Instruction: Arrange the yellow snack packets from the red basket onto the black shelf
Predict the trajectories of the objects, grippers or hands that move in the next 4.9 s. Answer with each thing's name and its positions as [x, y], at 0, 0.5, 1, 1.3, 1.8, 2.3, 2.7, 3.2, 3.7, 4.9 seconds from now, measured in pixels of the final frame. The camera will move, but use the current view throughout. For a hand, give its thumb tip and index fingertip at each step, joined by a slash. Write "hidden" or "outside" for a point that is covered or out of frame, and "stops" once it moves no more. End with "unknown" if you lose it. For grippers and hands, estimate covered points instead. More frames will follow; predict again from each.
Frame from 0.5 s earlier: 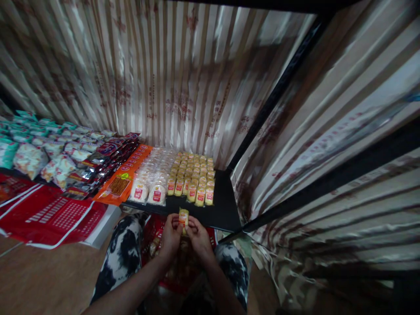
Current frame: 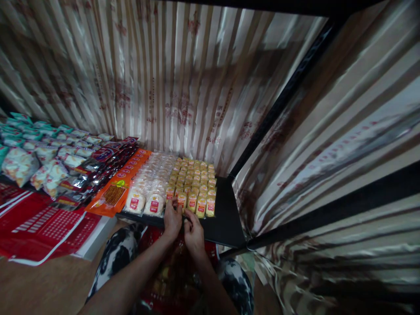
yellow snack packet with red label: hidden hidden hidden hidden hidden hidden hidden [174, 250] [171, 234] [176, 201]
left hand: [179, 206]/[178, 200] [182, 204]/[181, 200] [184, 207]/[187, 206] [178, 222]/[185, 219] unknown
right hand: [187, 221]/[184, 211] [200, 218]/[195, 208] [199, 219]/[194, 208] [200, 222]/[192, 213] [178, 261]/[173, 253] [172, 257]/[171, 257] [176, 251]/[175, 249] [184, 247]/[181, 244] [178, 239]/[177, 234] [187, 218]/[183, 207]

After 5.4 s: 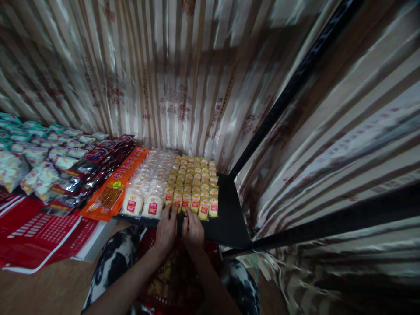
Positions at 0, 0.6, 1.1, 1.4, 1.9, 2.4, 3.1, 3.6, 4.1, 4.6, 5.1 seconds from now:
left hand: [174, 217]/[178, 205] [174, 214]/[177, 202] [173, 216]/[178, 205] [172, 232]/[179, 222] [178, 223]/[182, 212] [178, 221]/[181, 209] [181, 213]/[180, 201] [178, 215]/[180, 205] [176, 263]/[183, 264] unknown
right hand: [188, 219]/[186, 207] [187, 219]/[186, 206] [189, 229]/[183, 217] [203, 242]/[198, 228] [207, 229]/[204, 214] [211, 225]/[207, 213] [213, 213]/[219, 202] [215, 215]/[220, 205] [199, 247]/[195, 246] [203, 254]/[202, 250] [204, 253]/[201, 253]

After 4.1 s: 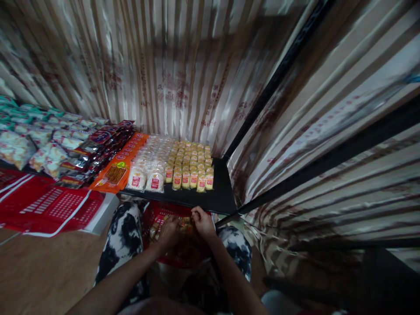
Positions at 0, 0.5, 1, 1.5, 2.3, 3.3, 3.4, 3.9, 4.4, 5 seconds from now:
yellow snack packet with red label: hidden hidden hidden [193, 225] [206, 193] [218, 154] [217, 154] [214, 153] stops
right hand: [195, 212]/[192, 212] [198, 221]/[197, 219] [199, 221]/[197, 222] [204, 224]/[198, 221] [214, 198]/[213, 191] [222, 158]/[222, 156] [221, 158]/[220, 156] [219, 157]/[217, 157] [225, 160]/[224, 158] [201, 220]/[196, 218]

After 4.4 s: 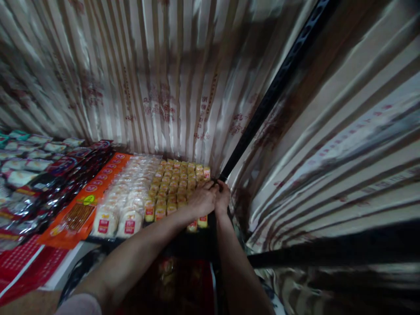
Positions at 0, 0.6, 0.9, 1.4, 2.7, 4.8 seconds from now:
yellow snack packet with red label: hidden hidden hidden [182, 274] [201, 247] [207, 182]
left hand: [214, 196]/[219, 192] [179, 294]/[189, 297] [184, 308]/[188, 297] [176, 303]/[185, 296] [196, 266]/[194, 254] [231, 236]/[225, 215]
right hand: [219, 188]/[218, 183] [190, 287]/[183, 279] [193, 311]/[188, 283] [184, 309]/[182, 295] [208, 268]/[210, 254] unknown

